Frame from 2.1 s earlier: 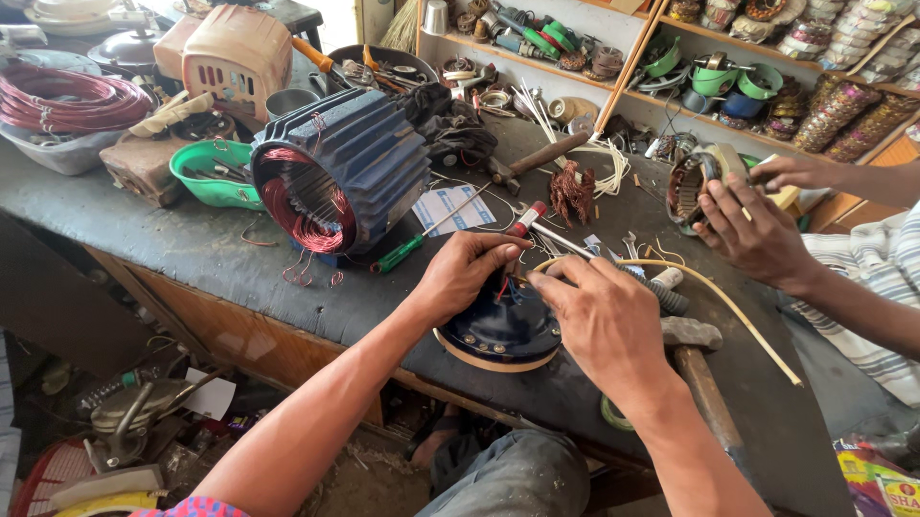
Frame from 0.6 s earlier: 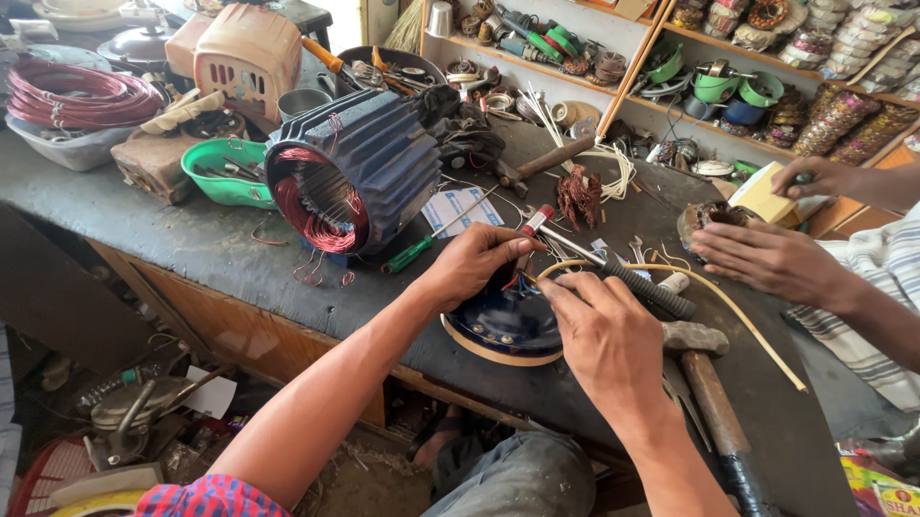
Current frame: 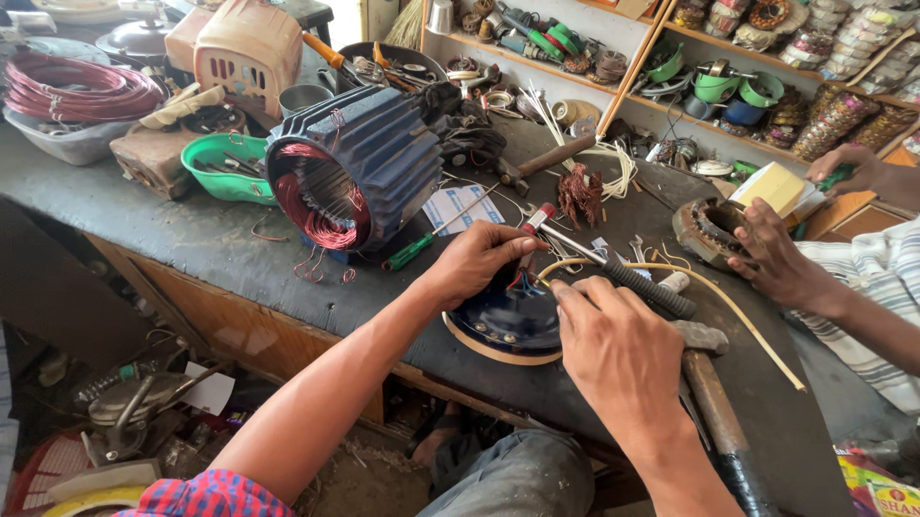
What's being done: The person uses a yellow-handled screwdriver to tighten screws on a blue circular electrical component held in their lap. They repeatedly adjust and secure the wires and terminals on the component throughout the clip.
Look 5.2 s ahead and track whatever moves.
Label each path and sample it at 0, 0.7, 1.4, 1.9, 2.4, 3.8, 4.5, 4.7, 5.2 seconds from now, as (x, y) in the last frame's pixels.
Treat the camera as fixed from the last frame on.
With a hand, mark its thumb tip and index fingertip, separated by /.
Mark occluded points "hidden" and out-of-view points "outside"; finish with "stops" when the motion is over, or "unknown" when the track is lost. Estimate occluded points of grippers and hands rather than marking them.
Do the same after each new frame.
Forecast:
yellow-handled screwdriver: (548, 286) (545, 290) (537, 340) (501, 336) (477, 368) (575, 330) (506, 360) (500, 331) (560, 341)
blue circular fan motor: (509, 316) (509, 317) (507, 324) (491, 328) (505, 328) (508, 329) (491, 323) (484, 317) (506, 331)
left hand: (536, 242)/(548, 251) (539, 244)/(551, 253) (542, 254)/(548, 257) (551, 273)/(555, 268) (543, 273)/(547, 271) (542, 255)/(549, 268) (546, 261)/(546, 278) stops
right hand: (560, 308)/(557, 287) (551, 307)/(549, 285) (540, 329)/(529, 317) (490, 348)/(455, 332) (485, 379)/(445, 347) (548, 319)/(576, 333) (507, 332)/(503, 337) (484, 336)/(483, 336) (537, 334)/(554, 354)

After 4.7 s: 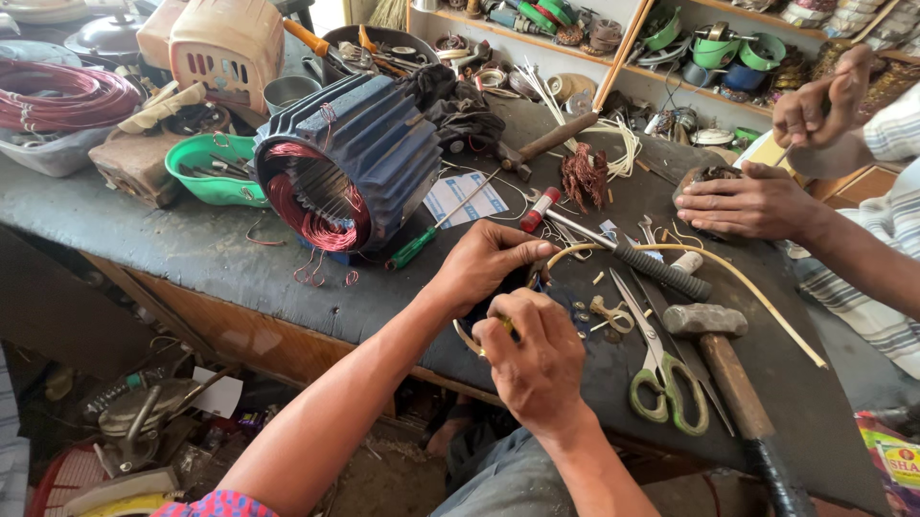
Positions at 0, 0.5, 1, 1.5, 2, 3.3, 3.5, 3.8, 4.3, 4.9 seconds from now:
yellow-handled screwdriver: (506, 325) (568, 330) (521, 369) (558, 315) (563, 326) (548, 353) (546, 350) (547, 348) (552, 339) (549, 337)
blue circular fan motor: (489, 309) (511, 321) (494, 322) (512, 327) (514, 335) (524, 340) (522, 336) (525, 336) (516, 334) (518, 331)
left hand: (549, 248)/(550, 263) (546, 245)/(548, 263) (549, 264)/(575, 243) (538, 269)/(549, 217) (532, 278)/(537, 209) (532, 288)/(533, 224) (536, 288)/(537, 223) (539, 288)/(541, 225) (531, 285)/(527, 227) (528, 276)/(530, 226)
right hand: (490, 330)/(488, 331) (544, 324)/(563, 343) (524, 349)/(520, 342) (563, 331)/(565, 310) (566, 343)/(554, 311) (565, 355)/(552, 317) (563, 361)/(550, 323) (555, 356)/(549, 318) (539, 362)/(544, 312) (552, 353)/(548, 319)

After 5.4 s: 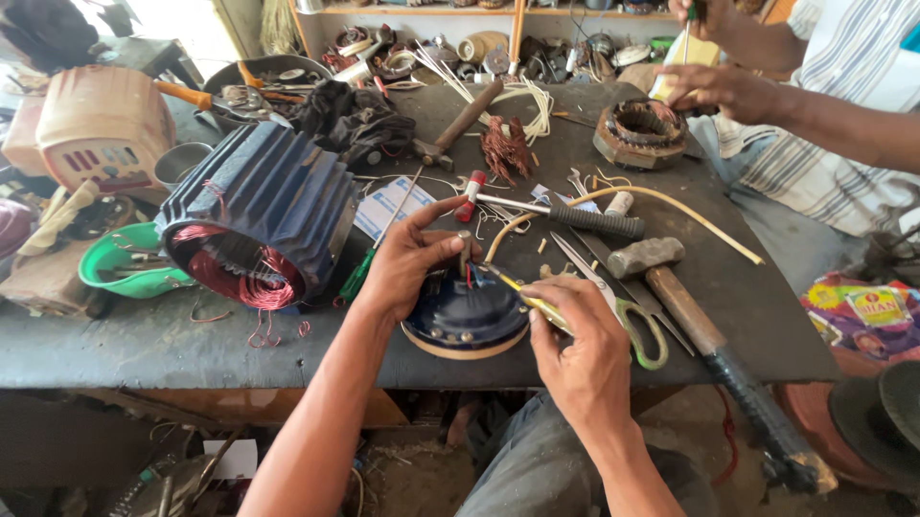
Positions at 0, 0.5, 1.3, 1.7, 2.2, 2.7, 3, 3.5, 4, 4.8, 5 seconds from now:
yellow-handled screwdriver: (533, 302) (516, 292) (481, 289) (463, 288) (507, 305) (511, 293) (509, 283) (513, 287) (486, 278) (495, 283) (498, 284)
blue circular fan motor: (466, 309) (459, 305) (438, 310) (436, 312) (462, 318) (460, 313) (462, 314) (465, 323) (457, 326) stops
left hand: (464, 241)/(467, 201) (462, 236)/(468, 195) (463, 243)/(466, 202) (462, 248)/(466, 205) (463, 260)/(462, 202) (465, 244)/(462, 188) (462, 246)/(459, 188) (469, 213)/(474, 175) (434, 178)/(472, 192) (440, 182)/(477, 208) (448, 184)/(485, 216)
right hand: (534, 311)/(531, 287) (512, 300)/(515, 282) (456, 322)/(453, 299) (451, 327)/(443, 313) (512, 321)/(502, 293) (505, 301)/(501, 270) (510, 297)/(493, 264) (509, 299)/(501, 270) (509, 295)/(486, 267) (482, 289)/(489, 289) (491, 279)/(479, 284)

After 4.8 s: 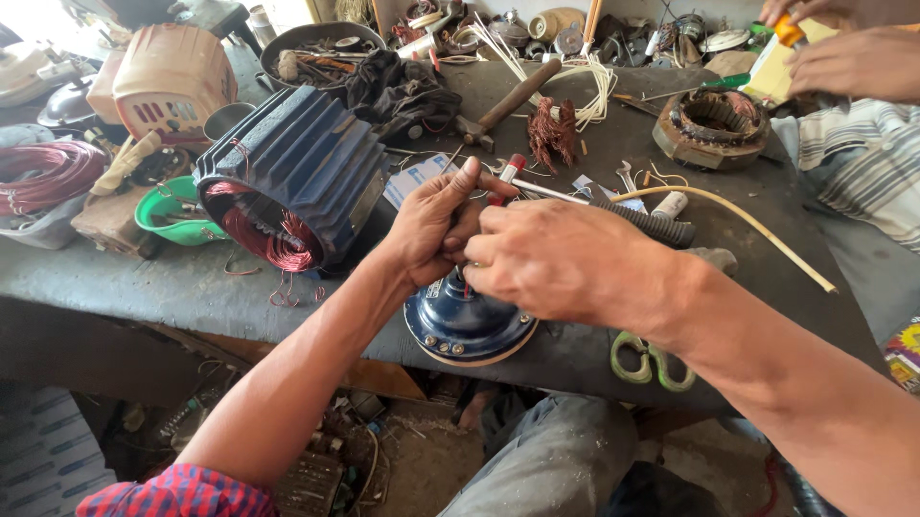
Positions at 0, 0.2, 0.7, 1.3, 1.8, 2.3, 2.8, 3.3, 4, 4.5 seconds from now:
yellow-handled screwdriver: (512, 274) (514, 276) (519, 280) (518, 272) (501, 266) (534, 268) (521, 272) (521, 255) (520, 262) (518, 237)
blue circular fan motor: (470, 316) (467, 317) (468, 319) (470, 319) (471, 318) (489, 314) (482, 315) (482, 319) (488, 317) (491, 313)
left hand: (469, 161)/(506, 193) (476, 163)/(512, 201) (493, 174)/(520, 222) (488, 178)/(512, 221) (477, 179)/(502, 223) (486, 193)/(522, 202) (483, 176)/(526, 203) (473, 177)/(524, 206) (475, 256)/(459, 206) (471, 257)/(443, 201)
right hand: (495, 279)/(504, 280) (504, 271)/(493, 274) (531, 293)/(514, 268) (533, 292)/(509, 261) (535, 266)/(503, 255) (538, 283)/(515, 260) (531, 287)/(511, 265) (542, 268)/(511, 266) (522, 280)/(506, 254) (536, 251)/(490, 251)

